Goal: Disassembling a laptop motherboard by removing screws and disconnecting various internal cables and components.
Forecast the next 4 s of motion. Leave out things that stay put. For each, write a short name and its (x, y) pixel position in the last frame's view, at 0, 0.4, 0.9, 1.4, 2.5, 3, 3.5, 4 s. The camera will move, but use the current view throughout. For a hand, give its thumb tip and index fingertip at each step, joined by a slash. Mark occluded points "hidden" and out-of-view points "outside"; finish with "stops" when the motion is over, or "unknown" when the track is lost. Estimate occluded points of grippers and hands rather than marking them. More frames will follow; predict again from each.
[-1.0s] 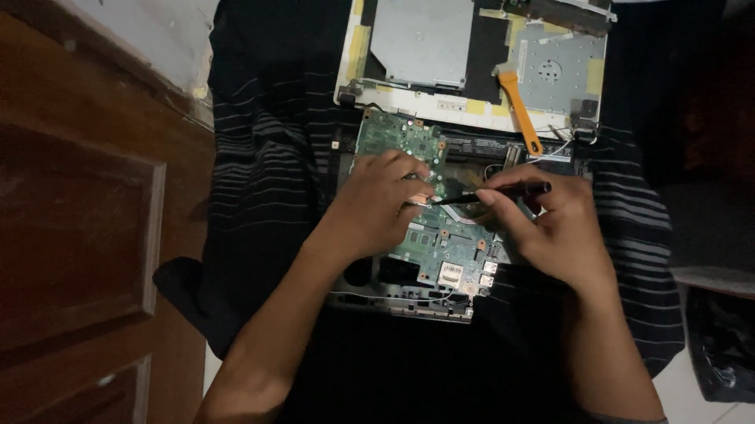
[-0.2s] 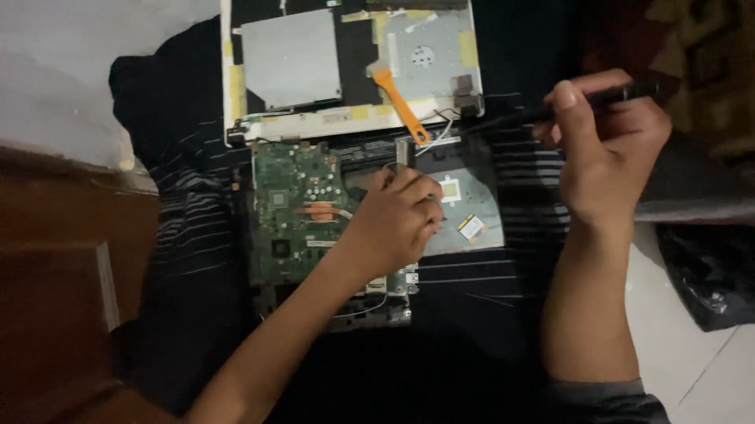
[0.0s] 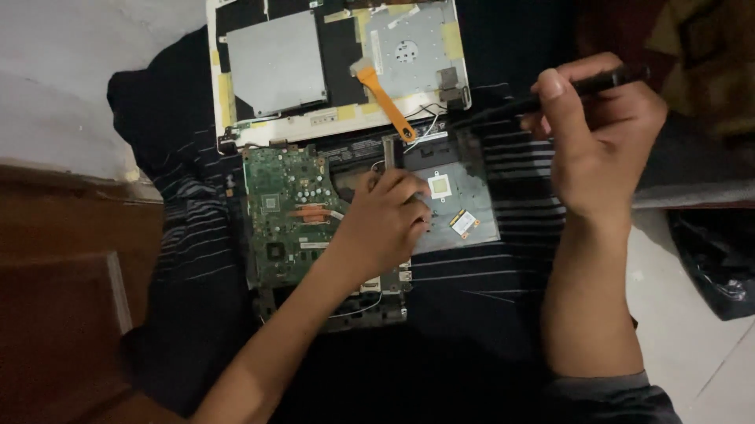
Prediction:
black precision screwdriver: (543, 100) (569, 89) (542, 87) (518, 99) (533, 110) (521, 124) (540, 119) (562, 120)
copper heatsink with heat pipe and fins: (337, 216) (337, 216) (337, 216) (375, 220) (331, 209) (323, 214) (320, 67) (358, 66)
left hand: (426, 216)/(421, 222) (352, 230)/(353, 198) (319, 225)/(320, 206) (381, 209)/(368, 172) (362, 162)/(352, 115) (346, 166)/(339, 106) (413, 93)/(451, 43) (445, 39)/(437, 26)
right hand: (549, 70)/(542, 96) (598, 56)/(584, 80) (554, 61)/(556, 79) (531, 74)/(534, 87) (557, 70)/(523, 107) (543, 71)/(514, 116) (565, 71)/(535, 109) (586, 71)/(553, 113)

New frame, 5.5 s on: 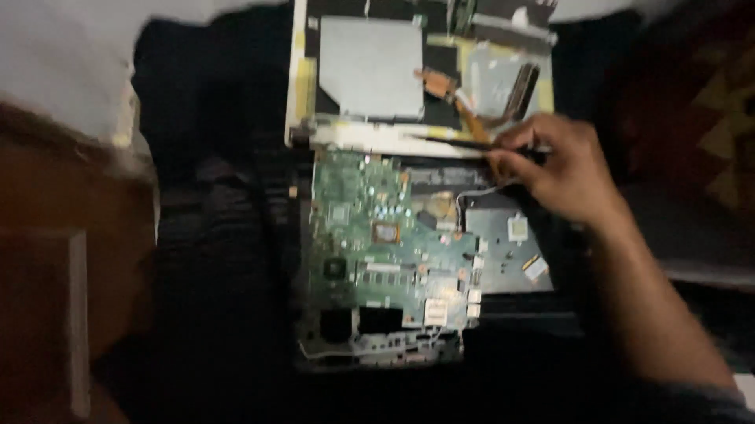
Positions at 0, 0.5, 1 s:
black precision screwdriver: (478, 145) (444, 155) (468, 116)
right hand: (491, 153)/(504, 142) (449, 166)/(457, 161) (473, 140)/(473, 131)

